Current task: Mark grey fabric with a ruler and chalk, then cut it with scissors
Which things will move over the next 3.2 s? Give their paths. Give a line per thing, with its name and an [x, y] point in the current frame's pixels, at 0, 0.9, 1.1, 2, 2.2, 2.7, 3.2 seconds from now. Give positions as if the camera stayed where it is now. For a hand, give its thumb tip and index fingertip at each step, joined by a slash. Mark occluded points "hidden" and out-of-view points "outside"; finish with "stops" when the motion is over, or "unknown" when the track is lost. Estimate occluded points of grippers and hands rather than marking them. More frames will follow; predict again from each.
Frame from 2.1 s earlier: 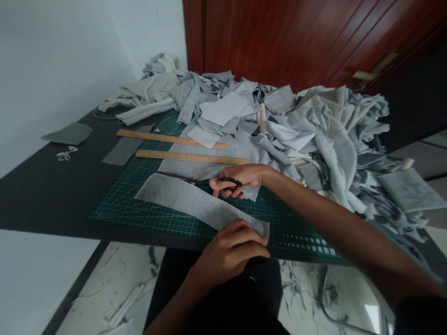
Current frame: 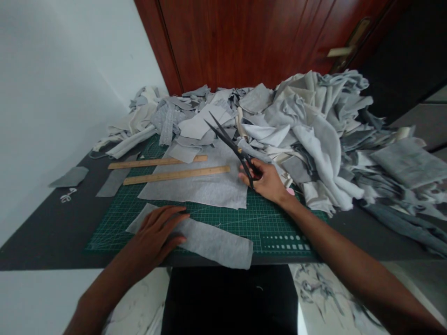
black tailor scissors: [238, 152] [257, 147] [249, 148] [247, 157] [246, 159] [246, 162] [232, 164]
long grey fabric strip: [192, 234] [158, 92] [168, 115] stops
wooden ruler: [177, 174] [177, 174] [177, 174] [177, 174] [177, 174] [155, 167] [151, 163]
wooden ruler: [158, 162] [158, 162] [158, 162] [158, 162] [158, 162] [158, 162] [150, 158]
left hand: [183, 236]/[189, 219] [151, 85]/[154, 91] [172, 130]/[160, 115] [211, 204]/[223, 190] [205, 190]/[215, 180] [186, 173]/[192, 164] [172, 171]/[179, 159]
right hand: [237, 177]/[243, 173] [253, 167]/[256, 165] [252, 171]/[255, 166] [256, 175]/[257, 172] [257, 176]/[257, 172] [259, 180]/[258, 175] [240, 186]/[244, 181]

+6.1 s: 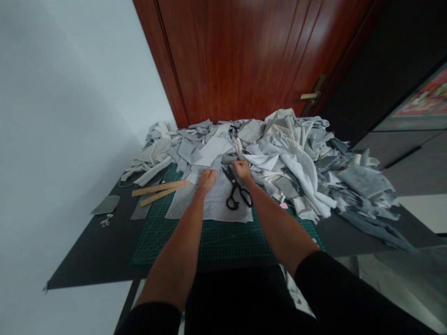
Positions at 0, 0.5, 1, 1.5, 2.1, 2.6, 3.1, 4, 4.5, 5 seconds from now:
right hand: [233, 162]/[238, 167] [234, 162]/[238, 167] [231, 164]/[236, 171] [230, 183]/[229, 175] [234, 183]/[234, 177] stops

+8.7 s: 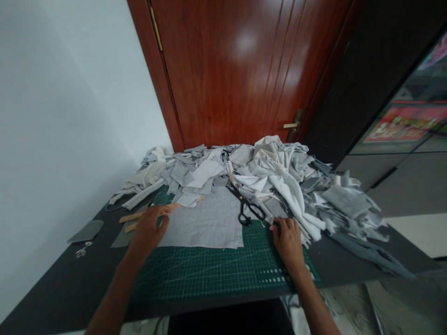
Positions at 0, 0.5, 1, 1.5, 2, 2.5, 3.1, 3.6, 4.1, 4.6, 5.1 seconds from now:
wooden ruler: [154, 217] [145, 219] [139, 222] [160, 244] [183, 239] [177, 262] [199, 246] stops
pink tailor's chalk: [273, 228] [274, 232] [275, 233] [229, 246] [237, 249] [235, 256] [240, 262] [236, 255] [228, 250] [214, 250] [213, 249]
large grey fabric sheet: [204, 220] [204, 220] [204, 220] [204, 220] [206, 223] [203, 229] [203, 233] stops
left hand: [169, 217]/[172, 216] [149, 220]/[151, 211] [128, 231]/[138, 222] [134, 259]/[144, 250] [160, 251]/[171, 244] [148, 275]/[164, 263] [176, 253]/[186, 247] [181, 252]/[187, 247] [181, 252]/[189, 245] [178, 254]/[191, 244] [179, 258]/[196, 249]
right hand: [276, 226]/[275, 223] [274, 231]/[276, 231] [276, 231]/[276, 233] [231, 247]/[224, 246] [240, 248]/[233, 252] [237, 254]/[233, 257] [239, 260]/[239, 263] [234, 254]/[236, 258] [228, 250]/[227, 251] [213, 250]/[211, 252] [212, 250]/[209, 250]

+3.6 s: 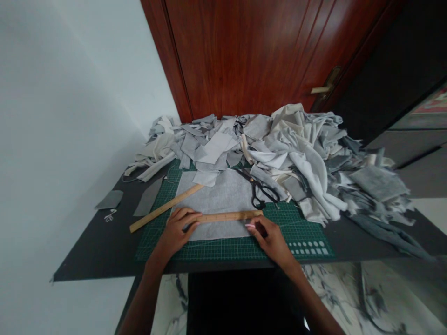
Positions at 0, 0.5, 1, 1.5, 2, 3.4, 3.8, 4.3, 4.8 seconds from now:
pink tailor's chalk: [250, 226] [243, 222] [228, 221] [227, 220] [242, 220] [208, 223] [207, 223] [228, 221] [226, 222]
left hand: [197, 221]/[202, 217] [197, 222]/[204, 215] [194, 223]/[206, 215] [195, 226]/[211, 219] [194, 225]/[210, 220] [192, 223]/[208, 215] [198, 222]/[208, 217] [197, 221]/[208, 218] [197, 219]/[202, 215]
right hand: [249, 226]/[250, 229] [243, 222]/[241, 223] [228, 221]/[225, 222] [227, 221]/[223, 221] [241, 220]/[237, 220] [207, 225]/[203, 225] [206, 223]/[203, 223] [227, 222]/[224, 221] [226, 225]/[222, 223]

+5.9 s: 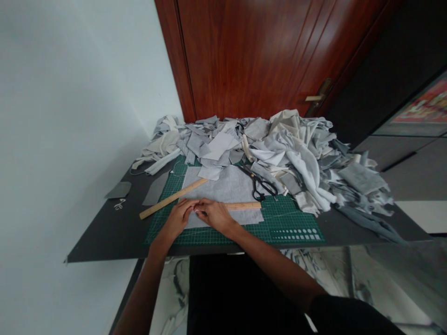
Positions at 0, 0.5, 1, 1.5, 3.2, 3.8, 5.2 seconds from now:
pink tailor's chalk: [196, 211] [226, 211] [195, 211] [181, 212] [177, 212] [190, 211] [252, 193]
left hand: [193, 206]/[200, 203] [193, 208]/[202, 208] [182, 205]/[186, 204] [177, 208]/[182, 207] [221, 218]/[218, 201] [222, 221]/[222, 217] [217, 210]/[218, 205]
right hand: [197, 212]/[194, 212] [226, 211]/[222, 211] [195, 213]/[192, 214] [181, 214]/[179, 214] [178, 214]/[178, 214] [191, 214]/[190, 214] [250, 196]/[248, 197]

